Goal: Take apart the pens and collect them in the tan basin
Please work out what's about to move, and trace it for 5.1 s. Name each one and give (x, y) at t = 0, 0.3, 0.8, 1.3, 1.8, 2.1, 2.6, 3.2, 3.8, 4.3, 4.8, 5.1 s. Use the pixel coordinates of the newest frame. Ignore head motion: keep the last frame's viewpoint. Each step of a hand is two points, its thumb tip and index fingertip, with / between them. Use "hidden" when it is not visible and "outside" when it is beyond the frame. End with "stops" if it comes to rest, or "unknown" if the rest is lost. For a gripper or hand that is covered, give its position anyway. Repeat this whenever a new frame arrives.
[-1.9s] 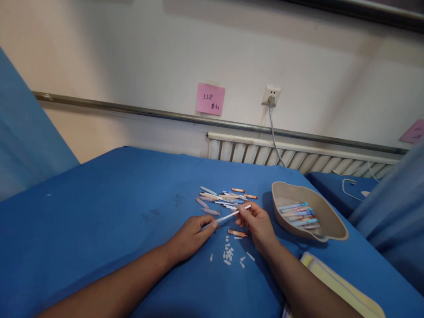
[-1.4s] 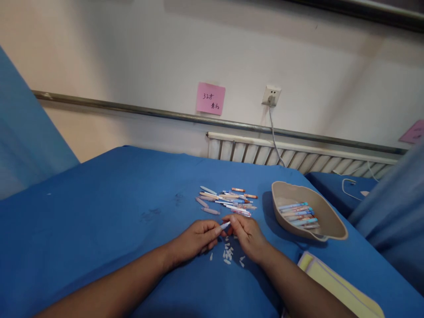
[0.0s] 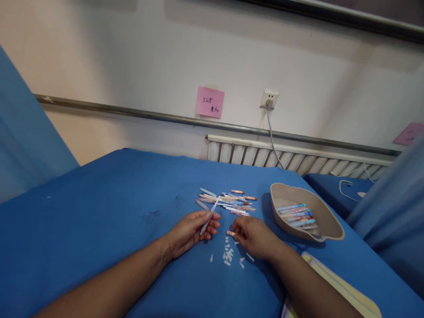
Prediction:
light blue pen grip section: (206, 224) (206, 225) (216, 224) (217, 227) (213, 232) (211, 230) (211, 232) (214, 235) (214, 228) (213, 217) stops
white pen refill: (215, 206) (215, 206) (227, 216) (226, 223) hidden hidden hidden hidden hidden hidden hidden hidden
orange patterned pen barrel: (233, 234) (234, 227) (241, 211) (236, 219) (233, 225) (231, 227) (232, 230) (227, 234) (231, 222) (224, 208) stops
teal pen cap: (257, 247) (257, 247) (257, 247) (257, 247) hidden hidden hidden hidden hidden hidden (247, 225) (245, 209)
left hand: (214, 213)/(219, 218) (214, 213)/(220, 217) (222, 227)/(223, 231) (224, 230)/(221, 239) (223, 233)/(223, 239) (221, 233)/(223, 236) (222, 235)/(223, 239) (222, 237)/(223, 240) (220, 231)/(222, 233) (218, 219)/(218, 218) (219, 223)/(219, 220) (218, 223)/(219, 220)
right hand: (233, 234)/(234, 234) (232, 226)/(236, 225) (244, 207)/(243, 213) (237, 215)/(240, 220) (230, 227)/(232, 229) (229, 231)/(229, 228) (227, 232)/(229, 235) (229, 226)/(227, 233) (240, 211)/(236, 219) (253, 241)/(258, 240) (250, 230)/(247, 224) (248, 207)/(245, 208)

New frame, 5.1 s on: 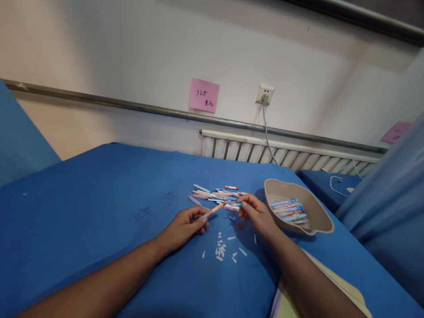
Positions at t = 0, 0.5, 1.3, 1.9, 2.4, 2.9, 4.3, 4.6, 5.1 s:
light blue pen grip section: (205, 216) (203, 221) (204, 221) (204, 222) (207, 222) stops
orange patterned pen barrel: (218, 208) (220, 214) (221, 214) (222, 216) (221, 215) (221, 217) (222, 219) (222, 220) (223, 215)
teal pen cap: (237, 205) (234, 209) (233, 209) (231, 209) (231, 209) (232, 212) (233, 215) (233, 216) (236, 209)
left hand: (210, 220)/(211, 217) (212, 225)/(214, 224) (212, 225)/(214, 225) (211, 225)/(213, 226) (212, 225)/(215, 227) (212, 226)/(214, 227) (211, 229)/(213, 232) (211, 228)/(213, 233) (212, 225)/(215, 232)
right hand: (241, 203)/(238, 204) (238, 204)/(234, 207) (237, 205)/(237, 204) (234, 209)/(237, 211) (234, 208)/(238, 208) (234, 209)/(238, 212) (233, 208)/(242, 220) (234, 207)/(240, 229) (248, 200)/(235, 213)

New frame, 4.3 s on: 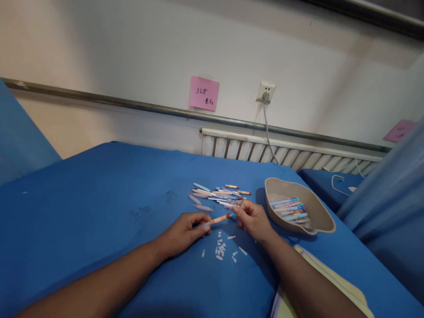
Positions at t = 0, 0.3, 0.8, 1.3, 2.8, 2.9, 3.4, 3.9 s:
light blue pen grip section: (207, 224) (207, 225) (209, 223) (213, 204) hidden hidden hidden hidden
orange patterned pen barrel: (222, 218) (222, 219) (224, 215) (221, 194) (297, 203) (296, 203) hidden hidden
teal pen cap: (233, 215) (233, 216) (236, 208) (228, 183) (306, 202) (306, 209) stops
left hand: (211, 228)/(213, 232) (211, 227)/(213, 232) (212, 224)/(215, 231) (218, 209)/(220, 210) (293, 205)/(286, 202) (292, 200)/(286, 199) (189, 199)/(187, 200) (197, 204)/(198, 205)
right hand: (234, 207)/(242, 219) (234, 206)/(240, 229) (248, 199)/(235, 212) (238, 196)/(231, 205) (221, 215)/(212, 204) (223, 218)/(213, 210) (243, 196)/(242, 203) (239, 203)/(240, 208)

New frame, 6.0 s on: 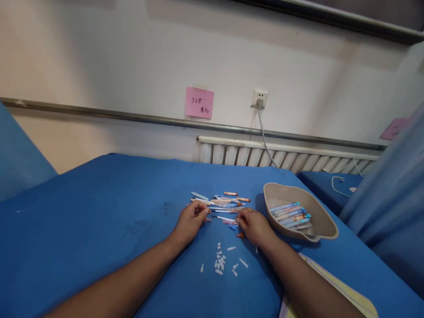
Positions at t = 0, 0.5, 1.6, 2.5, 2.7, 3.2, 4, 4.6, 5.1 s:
white pen refill: (227, 219) (228, 221) (226, 213) (225, 223) (225, 222) (230, 212) (233, 209) (232, 210) (231, 213)
translucent pink pen grip section: (208, 220) (208, 220) (208, 220) (208, 220) (208, 220) (208, 220) (212, 218) (212, 218) (205, 209)
left hand: (211, 210)/(207, 212) (210, 207)/(210, 209) (212, 209)/(211, 208) (221, 223)/(220, 223) (224, 228)/(222, 218) (202, 211)/(204, 211) (218, 221)/(217, 221) (221, 222)/(218, 225) (215, 210)/(211, 214)
right hand: (239, 220)/(238, 222) (239, 224)/(238, 225) (238, 214)/(238, 220) (229, 225)/(230, 230) (229, 226)/(230, 231) (234, 215)/(235, 221) (236, 213)/(237, 219) (235, 215)/(237, 221) (233, 218)/(235, 223)

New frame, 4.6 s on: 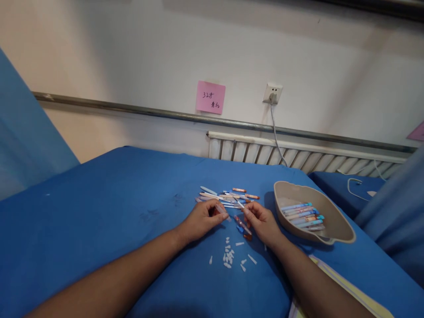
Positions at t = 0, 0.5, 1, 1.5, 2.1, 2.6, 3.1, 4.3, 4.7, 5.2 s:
white pen refill: (240, 205) (239, 208) (237, 211) (236, 212) (232, 215) (233, 221) (244, 223) (229, 197) (233, 203) (233, 203)
translucent pink pen grip section: (222, 210) (215, 200) (213, 198) (215, 199) (222, 211) (223, 218) (230, 227) (219, 210) (222, 211) (222, 210)
pink patterned pen barrel: (243, 225) (243, 225) hidden hidden hidden hidden hidden (242, 217) (246, 212) (245, 210)
left hand: (230, 215)/(227, 218) (223, 203)/(220, 207) (220, 199)/(218, 202) (222, 201)/(219, 204) (230, 216)/(226, 214) (233, 224)/(229, 223) (237, 232)/(244, 225) (223, 208)/(225, 205) (225, 211)/(228, 210) (226, 211)/(227, 209)
right hand: (243, 209)/(245, 215) (242, 212)/(243, 217) (240, 216)/(241, 220) (239, 216)/(241, 221) (237, 217)/(234, 215) (241, 217)/(233, 210) (266, 199)/(244, 202) (247, 224)/(243, 217) (244, 209)/(245, 204) (246, 206)/(246, 192)

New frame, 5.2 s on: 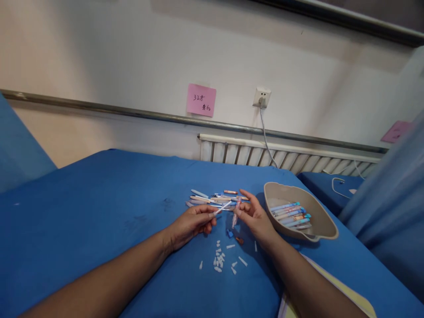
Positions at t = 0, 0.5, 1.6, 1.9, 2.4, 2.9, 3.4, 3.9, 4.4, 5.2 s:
white pen refill: (225, 207) (225, 207) (228, 215) (229, 216) (227, 219) (226, 221) hidden hidden hidden hidden
translucent pink pen grip section: (213, 215) (213, 214) (216, 219) (217, 219) (216, 221) (215, 223) (214, 220) (212, 217) (214, 217) (209, 215)
pink patterned pen barrel: (236, 214) (238, 216) (247, 204) (245, 208) (241, 216) (237, 220) (229, 220) (227, 218) (227, 219) (221, 218)
left hand: (217, 215)/(219, 213) (216, 215)/(218, 213) (219, 221)/(221, 219) (220, 221)/(222, 219) (220, 222)/(224, 221) (220, 223)/(223, 222) (219, 220)/(219, 222) (217, 212)/(214, 221) (219, 218)/(213, 221) (218, 221)/(217, 216)
right hand: (237, 210)/(237, 195) (237, 219)/(236, 202) (243, 204)/(240, 207) (239, 208)/(238, 212) (235, 212)/(235, 212) (231, 223)/(230, 225) (230, 223)/(230, 221) (228, 221)/(231, 224) (229, 221)/(232, 226) (231, 218)/(236, 230)

